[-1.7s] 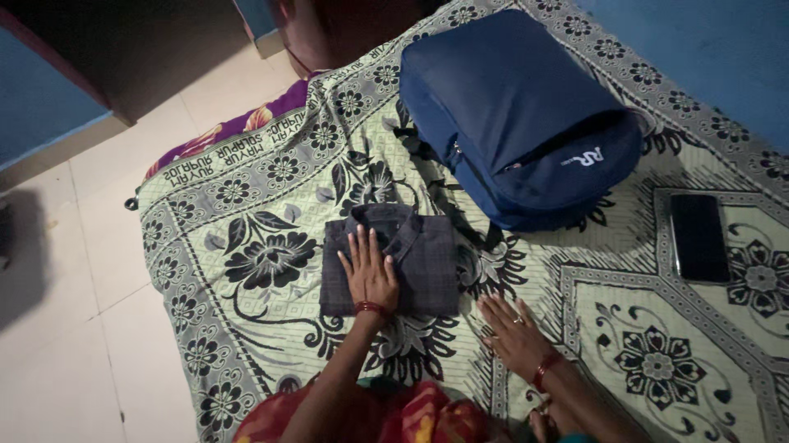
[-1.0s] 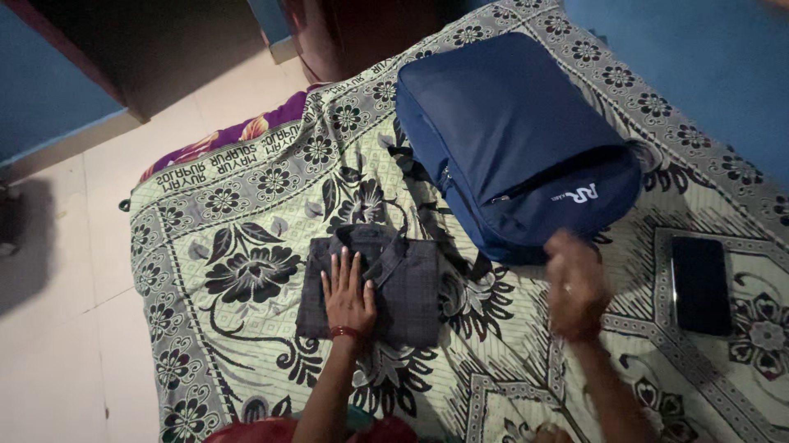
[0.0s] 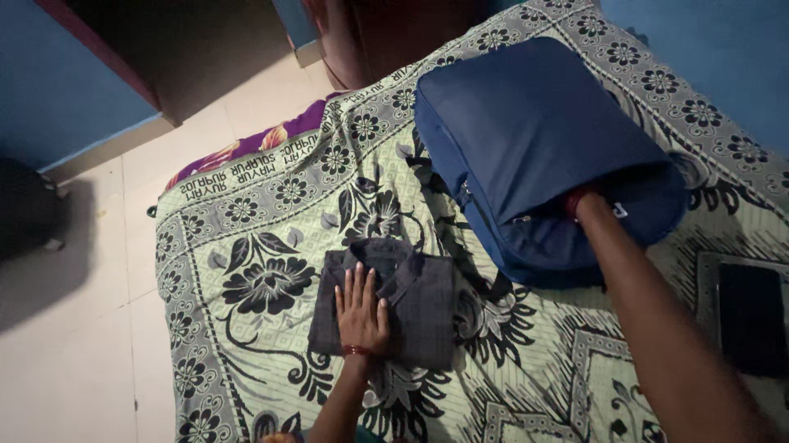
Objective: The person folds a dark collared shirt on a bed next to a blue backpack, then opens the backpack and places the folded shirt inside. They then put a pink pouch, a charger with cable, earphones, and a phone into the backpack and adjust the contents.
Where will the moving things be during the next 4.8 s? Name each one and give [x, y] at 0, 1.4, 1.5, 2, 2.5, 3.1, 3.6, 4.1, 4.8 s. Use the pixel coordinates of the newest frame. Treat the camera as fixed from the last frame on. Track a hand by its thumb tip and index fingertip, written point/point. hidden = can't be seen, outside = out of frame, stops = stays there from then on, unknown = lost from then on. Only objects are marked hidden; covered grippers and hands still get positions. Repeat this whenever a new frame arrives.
white charger with cable: hidden hidden hidden hidden hidden [600, 250] [599, 388] [589, 385] [589, 385]
right hand: [548, 168]/[563, 141] [568, 154]/[589, 140] [568, 152]/[589, 140] [562, 157]/[581, 147] [564, 158]/[582, 151] [588, 279]/[613, 246] [593, 418]/[589, 354] [572, 212]/[568, 205] [536, 162]/[544, 153]

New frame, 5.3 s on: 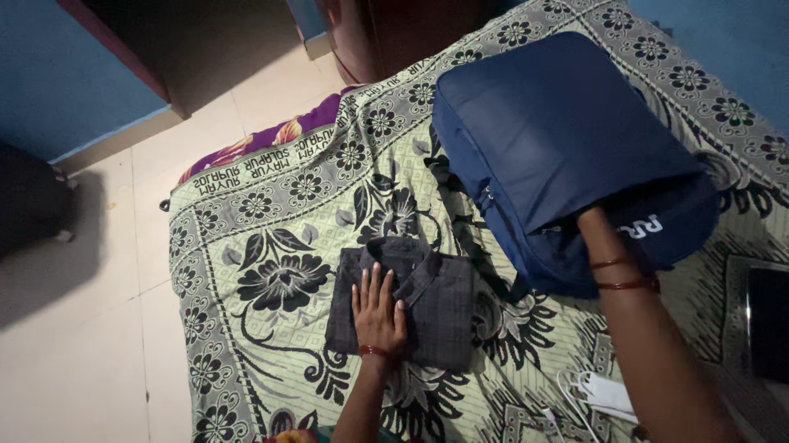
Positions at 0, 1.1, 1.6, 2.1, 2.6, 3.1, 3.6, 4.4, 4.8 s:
folded dark collared shirt: [403, 306] [403, 306] [403, 306] [403, 306] [403, 306] [408, 305] [410, 306] [665, 229] [694, 269]
pink zip pouch: hidden [660, 303] [671, 363] [701, 374] outside stops
left hand: [399, 302]/[389, 271] [399, 297]/[390, 269] [403, 296]/[390, 267] [417, 330]/[406, 314] [378, 342]/[370, 343] [400, 339]/[377, 325] [399, 312]/[366, 303] [648, 247]/[616, 212] [632, 264]/[586, 239]
right hand: [563, 149]/[577, 140] [698, 334]/[683, 316] [696, 389]/[678, 373] [704, 367]/[726, 340] [652, 262]/[649, 205] [612, 258]/[615, 218] [615, 255]/[617, 222] [654, 248]/[642, 228] [700, 272]/[682, 249]

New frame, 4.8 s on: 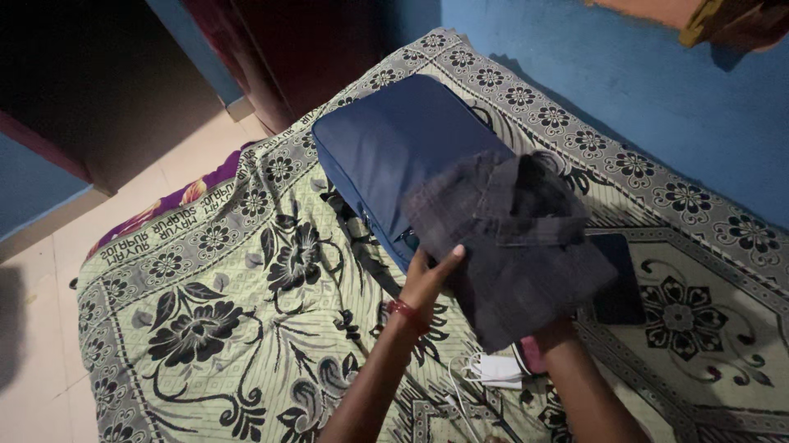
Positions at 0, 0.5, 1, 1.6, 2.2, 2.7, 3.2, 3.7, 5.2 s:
folded dark collared shirt: [512, 244] [559, 254] [560, 259] [515, 266] [518, 267] [507, 249] [517, 248] [505, 239] [498, 231]
left hand: [460, 247]/[438, 235] [427, 239]/[426, 233] [431, 203]/[430, 192] [438, 195]/[450, 178] [492, 213]/[493, 200] [478, 195]/[465, 176] [481, 194]/[471, 172] [468, 187]/[471, 167] [463, 185]/[479, 151]
right hand: [524, 247]/[516, 231] [574, 255]/[562, 236] [575, 261]/[560, 243] [525, 274]/[511, 261] [529, 279]/[514, 269] [515, 239]/[500, 228] [567, 266]/[562, 253] [521, 260]/[522, 244] [531, 235]/[522, 222]

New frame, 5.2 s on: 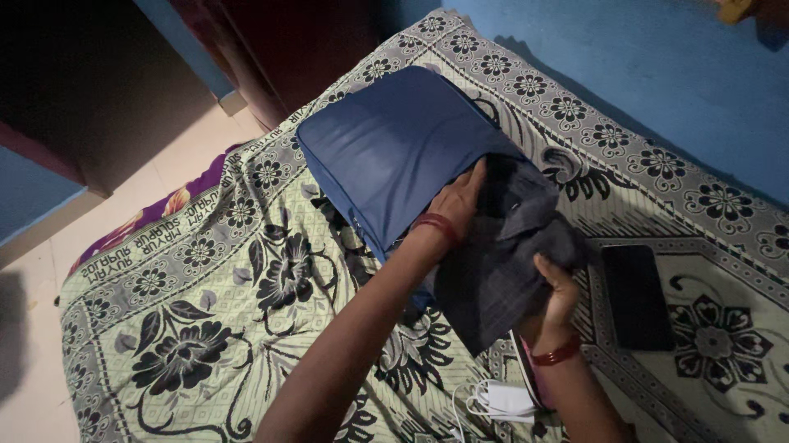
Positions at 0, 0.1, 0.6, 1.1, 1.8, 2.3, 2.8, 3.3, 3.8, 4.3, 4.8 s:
folded dark collared shirt: [503, 249] [501, 249] [504, 244] [502, 248] [489, 249] [485, 246] [477, 228] [479, 242] [490, 238] [499, 229] [490, 233]
left hand: [463, 196]/[481, 159] [462, 196]/[482, 157] [463, 198]/[480, 168] [413, 238]/[430, 214] [398, 247]/[392, 231] [396, 233]/[392, 236] [396, 229]/[391, 233] [399, 235]/[409, 213] [498, 247]/[490, 210] [457, 208]/[467, 193] [452, 195]/[449, 181]
right hand: [541, 257]/[531, 241] [539, 259]/[529, 240] [548, 238]/[527, 220] [533, 261]/[528, 245] [503, 273]/[500, 262] [496, 273]/[490, 264] [479, 243]/[470, 243] [480, 252]/[487, 235] [505, 227]/[489, 219] [493, 225]/[505, 220] [486, 231]/[502, 218]

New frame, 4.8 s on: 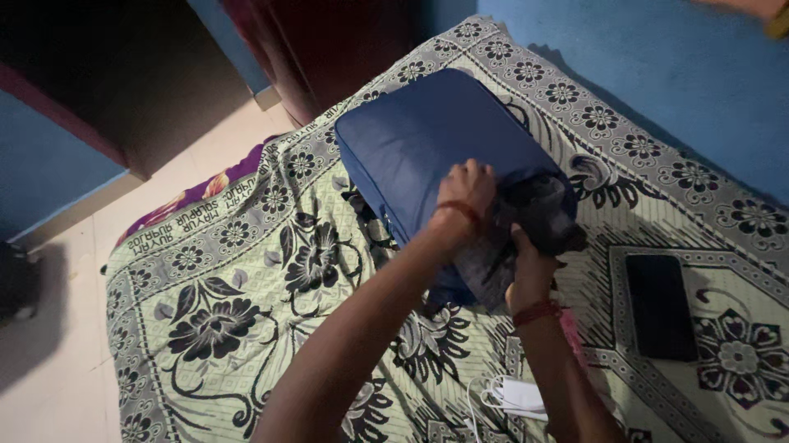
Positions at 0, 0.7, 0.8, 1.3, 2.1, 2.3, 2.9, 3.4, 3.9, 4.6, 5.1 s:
folded dark collared shirt: [518, 230] [518, 229] [518, 229] [515, 230] [511, 199] [513, 183] hidden hidden hidden hidden hidden
left hand: [483, 190]/[481, 177] [464, 204]/[465, 197] [454, 227]/[464, 200] [466, 208]/[467, 194] [473, 195]/[471, 189] [464, 208]/[469, 188] [472, 189]/[469, 182] [480, 184]/[481, 167] [506, 168]/[514, 148] [473, 188]/[466, 181] [482, 207]/[479, 189]
right hand: [514, 228]/[531, 216] [514, 225]/[527, 220] [515, 224]/[529, 219] [515, 227]/[521, 221] [470, 203]/[462, 198] [467, 192]/[461, 193] [460, 198]/[469, 191] [484, 197]/[491, 195] [534, 209]/[532, 191] [465, 232]/[478, 189] [456, 227]/[459, 215]

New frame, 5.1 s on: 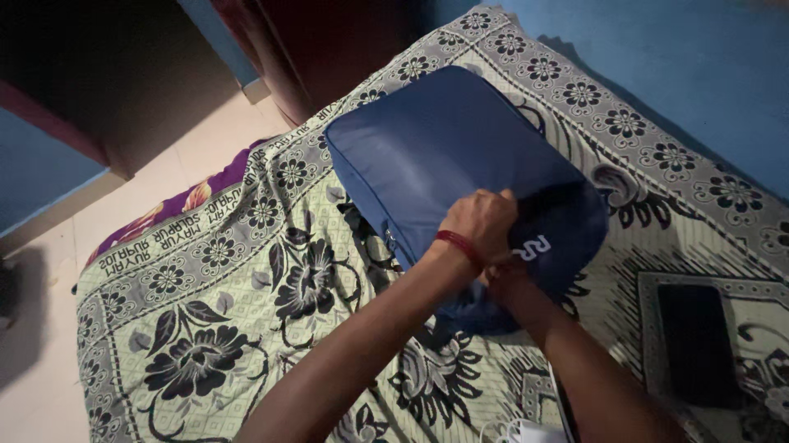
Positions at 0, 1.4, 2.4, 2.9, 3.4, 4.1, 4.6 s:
blue backpack: [465, 192] [467, 194] [463, 193] [456, 200] [463, 214] [464, 222] [458, 214]
pink zip pouch: [618, 406] [618, 406] [618, 406] [618, 406] outside [645, 407] [609, 343]
left hand: [499, 236]/[495, 215] [459, 244]/[451, 246] [459, 238]/[460, 234] [457, 236]/[453, 223] [465, 265]/[451, 245] [469, 285]/[465, 279] [473, 279]/[468, 273]
right hand: [466, 251]/[470, 238] [449, 212]/[452, 208] [505, 188]/[512, 174] [522, 249]/[521, 216] [579, 407]/[611, 352] [657, 382]/[659, 354] [619, 283]/[589, 250]

